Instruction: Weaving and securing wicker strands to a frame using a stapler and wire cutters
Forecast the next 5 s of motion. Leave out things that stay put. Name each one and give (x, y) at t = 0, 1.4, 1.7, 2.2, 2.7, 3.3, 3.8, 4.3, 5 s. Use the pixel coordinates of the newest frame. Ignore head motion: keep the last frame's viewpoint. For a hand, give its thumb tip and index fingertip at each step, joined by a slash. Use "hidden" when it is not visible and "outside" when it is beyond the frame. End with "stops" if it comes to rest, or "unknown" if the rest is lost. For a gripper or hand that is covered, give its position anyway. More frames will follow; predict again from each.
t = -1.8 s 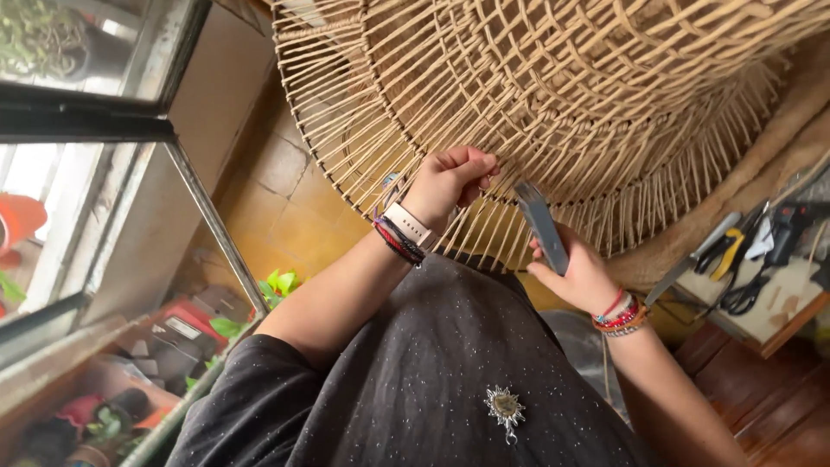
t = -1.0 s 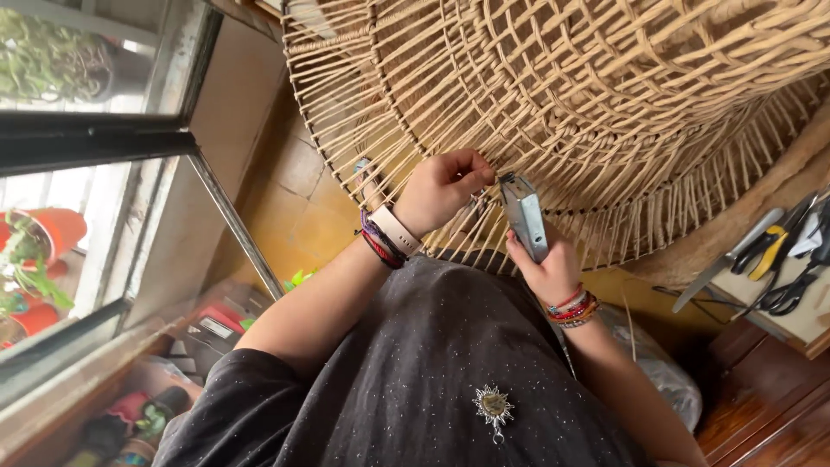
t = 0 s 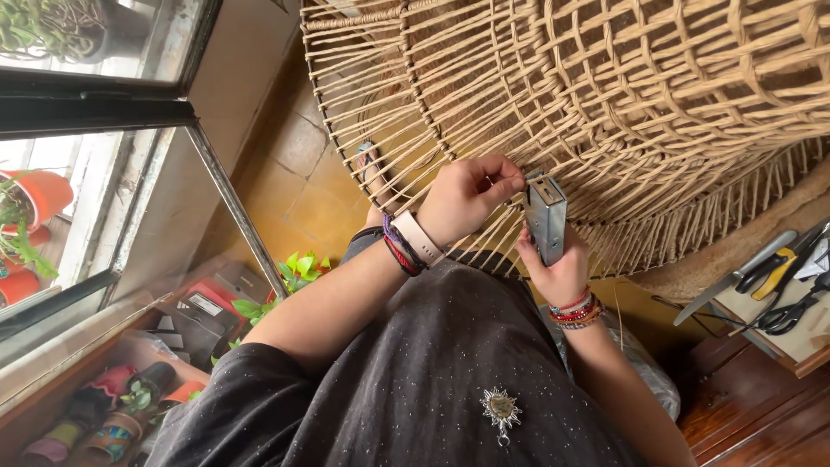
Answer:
grey metal stapler: (546, 219) (552, 226) (563, 235) (570, 244) (585, 259) (571, 259) (543, 266) (537, 265) (534, 264)
thin wicker strand: (527, 180) (528, 185) (537, 186) (550, 190) (544, 200) (551, 213) (561, 192) stops
left hand: (523, 184)/(524, 187) (526, 183)/(528, 189) (528, 189)/(538, 181) (539, 201)/(547, 187) (540, 206)/(538, 201) (542, 216)/(539, 210) (542, 211)/(543, 201) stops
right hand: (520, 239)/(529, 230) (525, 253)/(523, 248) (543, 259)/(539, 253) (557, 265)/(559, 252) (599, 301)/(562, 251) (570, 204)/(562, 207) (564, 207)/(562, 209) (568, 195)/(566, 205) (563, 198)/(563, 204)

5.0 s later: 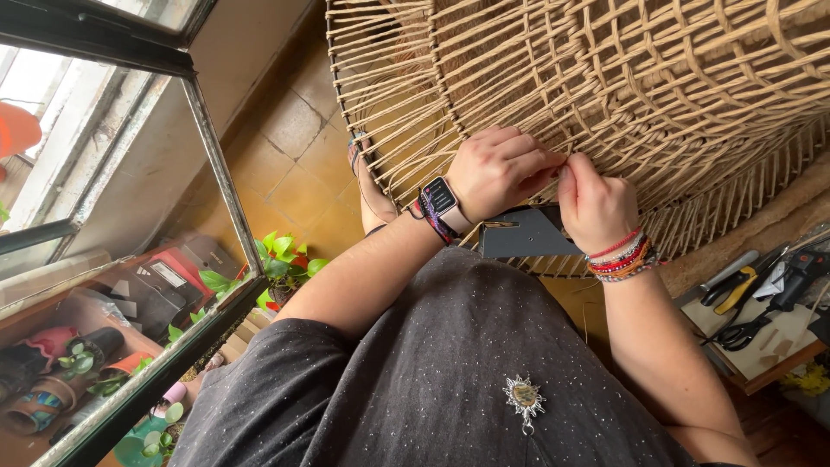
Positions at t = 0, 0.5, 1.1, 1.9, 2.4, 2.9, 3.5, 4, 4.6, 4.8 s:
grey metal stapler: (530, 233) (529, 233) (529, 233) (525, 230) (520, 224) (501, 215) (494, 198) (572, 258) (595, 241) (558, 242)
thin wicker strand: (567, 156) (562, 157) (556, 160) (553, 160) (554, 160) (557, 156) (551, 152) (557, 159) (544, 166) (543, 160)
left hand: (554, 165)/(554, 163) (556, 165)/(553, 160) (554, 164)/(550, 163) (551, 164)/(551, 162) (551, 166)/(550, 160) (557, 157)/(555, 154) (548, 149)/(548, 155) (556, 160)/(548, 161) (541, 171)/(537, 167) (542, 166)/(538, 169)
right hand: (567, 169)/(564, 177) (563, 170)/(560, 175) (559, 168)/(560, 173) (559, 167)/(559, 174) (562, 163)/(560, 171) (560, 165)/(562, 159) (560, 161)/(555, 162) (586, 275)/(538, 243) (555, 257)/(556, 248) (548, 257)/(562, 219)

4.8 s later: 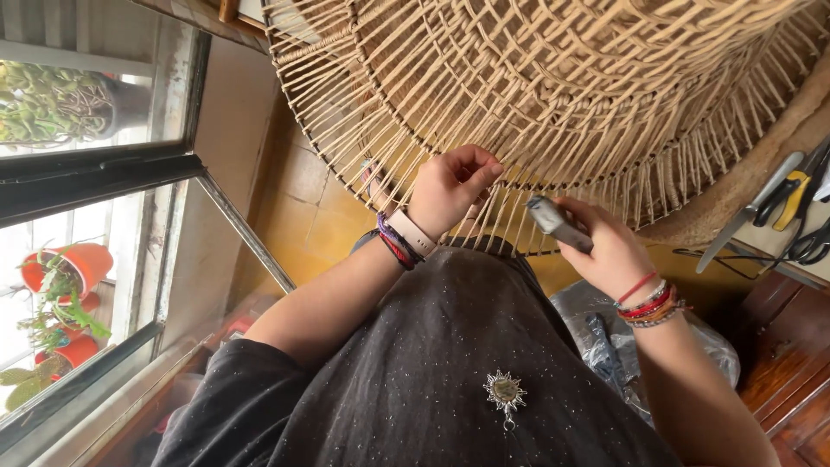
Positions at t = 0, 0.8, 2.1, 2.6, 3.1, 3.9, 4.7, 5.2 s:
grey metal stapler: (559, 223) (533, 193) (533, 193) (543, 204) (563, 210) (572, 207) (563, 202) (545, 192)
thin wicker strand: (503, 163) (500, 159) (500, 160) (502, 160) (512, 147) (509, 155) (506, 173) (500, 162)
left hand: (503, 170)/(501, 173) (497, 162)/(498, 168) (498, 162)/(502, 164) (499, 169)/(501, 165) (512, 158)/(501, 146) (503, 160)/(501, 161) (505, 172)/(506, 179) (496, 168)/(502, 174)
right hand: (554, 241)/(556, 199) (522, 214)/(529, 198) (509, 215)/(522, 204) (535, 224)/(540, 216) (556, 231)/(561, 225) (566, 230)/(571, 213) (558, 224)/(565, 203) (539, 212)/(548, 194)

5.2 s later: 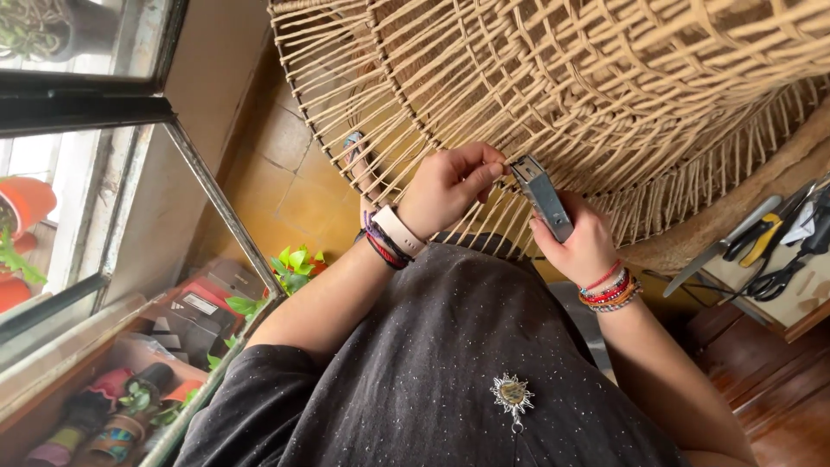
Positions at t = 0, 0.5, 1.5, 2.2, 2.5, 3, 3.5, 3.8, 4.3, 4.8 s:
grey metal stapler: (542, 198) (544, 198) (552, 212) (586, 262) (642, 280) (771, 201) (793, 176) (753, 195) stops
yellow and black pliers: (756, 237) (756, 237) (756, 237) (756, 237) (756, 237) (756, 237) (758, 215) (819, 232) (592, 220) (547, 212)
left hand: (502, 168)/(507, 176) (499, 163)/(503, 166) (504, 171)/(516, 155) (529, 159)/(522, 149) (630, 289)/(640, 241) (780, 232)/(782, 175) (793, 200)/(817, 159) (766, 263)/(805, 249) (521, 169)/(515, 155) (513, 155)/(514, 155)
right hand: (532, 219)/(544, 201) (520, 214)/(541, 201) (537, 233)/(546, 223) (569, 284)/(581, 278) (609, 300)/(631, 297) (719, 251)/(765, 240) (737, 231)/(772, 223) (800, 244)/(806, 255) (591, 261)/(582, 238) (559, 257)/(560, 220)

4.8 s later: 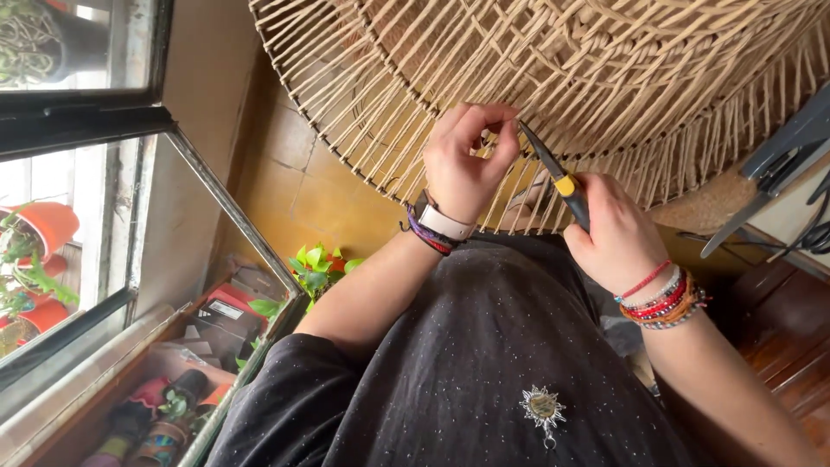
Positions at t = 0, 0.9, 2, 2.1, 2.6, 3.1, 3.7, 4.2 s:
yellow and black pliers: (562, 182) (571, 188) (568, 167) (568, 166) (564, 179) (534, 195) (534, 195) (535, 210)
right hand: (579, 229)/(576, 188) (588, 227)/(560, 228) (593, 207)/(576, 182) (593, 203)/(576, 188) (579, 216)/(583, 203) (523, 246)/(500, 226) (527, 252)/(502, 227) (541, 254)/(515, 237)

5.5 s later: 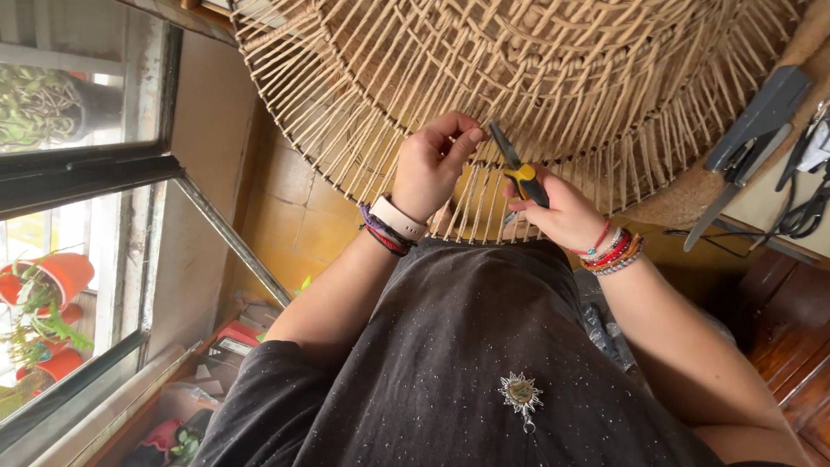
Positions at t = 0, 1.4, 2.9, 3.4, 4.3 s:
grey metal stapler: (757, 126) (757, 126) (653, 239) (537, 190) (513, 164)
yellow and black pliers: (520, 171) (543, 180) (772, 168) stops
left hand: (478, 131)/(480, 138) (550, 147)/(545, 104) (607, 266)/(651, 146) (487, 159)/(474, 147) (466, 133)/(473, 144)
right hand: (532, 210)/(511, 195) (544, 209)/(543, 195) (666, 292)/(619, 304) (513, 214)/(523, 199) (496, 191)/(509, 183)

